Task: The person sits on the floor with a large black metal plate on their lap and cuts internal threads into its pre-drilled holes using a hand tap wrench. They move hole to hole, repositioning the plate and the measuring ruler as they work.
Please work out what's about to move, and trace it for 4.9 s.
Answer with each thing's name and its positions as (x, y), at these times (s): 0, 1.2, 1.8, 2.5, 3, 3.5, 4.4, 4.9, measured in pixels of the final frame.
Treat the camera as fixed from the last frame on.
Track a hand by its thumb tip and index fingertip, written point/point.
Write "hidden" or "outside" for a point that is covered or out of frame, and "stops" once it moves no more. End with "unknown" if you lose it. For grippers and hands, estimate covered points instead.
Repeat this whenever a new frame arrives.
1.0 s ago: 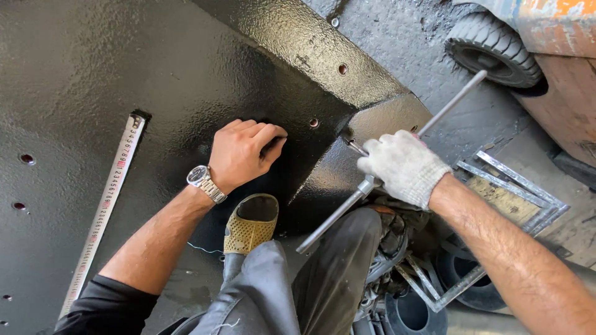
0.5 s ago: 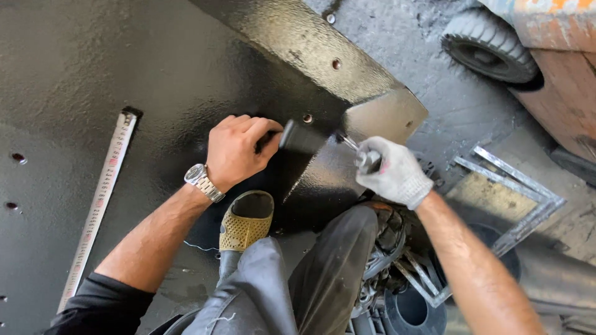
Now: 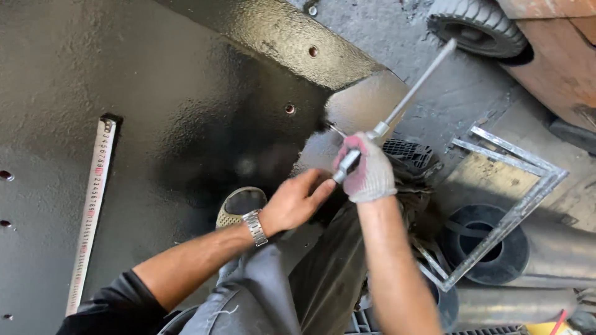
steel tap wrench with tap: (359, 152) (367, 155) (359, 154) (375, 130) (365, 146) (371, 146) (365, 139) (355, 142)
left hand: (331, 183)/(328, 179) (315, 214)/(308, 214) (266, 37)/(252, 13) (237, 76)/(228, 48) (237, 82)/(231, 62) (233, 83)/(228, 64) (221, 81)/(215, 63) (218, 78)/(212, 62)
right hand: (352, 137)/(355, 140) (381, 125)/(371, 132) (309, 209)/(302, 220) (417, 63)/(430, 78) (340, 90)/(310, 85) (415, 97)/(420, 119) (372, 36)/(389, 49) (341, 176)/(326, 208)

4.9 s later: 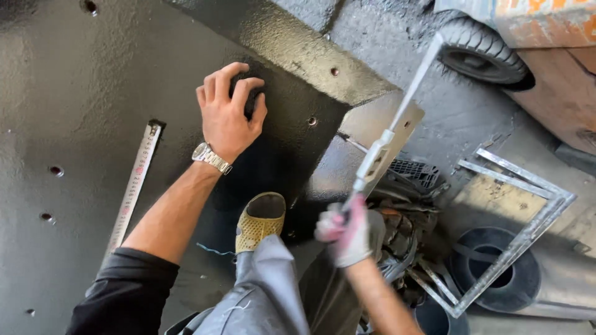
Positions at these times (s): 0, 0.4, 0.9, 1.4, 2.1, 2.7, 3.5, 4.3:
steel tap wrench with tap: (374, 160) (374, 164) (353, 164) (373, 161) (372, 158) (372, 156) (369, 169) (377, 167)
left hand: (258, 97)/(255, 84) (257, 96)/(254, 84) (257, 97)/(255, 85) (259, 97)/(257, 86) (264, 94)/(263, 85) (376, 121)/(367, 116) (334, 265)/(335, 257) (342, 171)/(338, 165)
right hand: (360, 191)/(345, 220) (346, 199)/(362, 214) (334, 168)/(318, 161) (381, 152)/(378, 148) (367, 167)/(370, 155) (380, 191)/(358, 170) (368, 171)/(367, 165) (352, 229)/(350, 204)

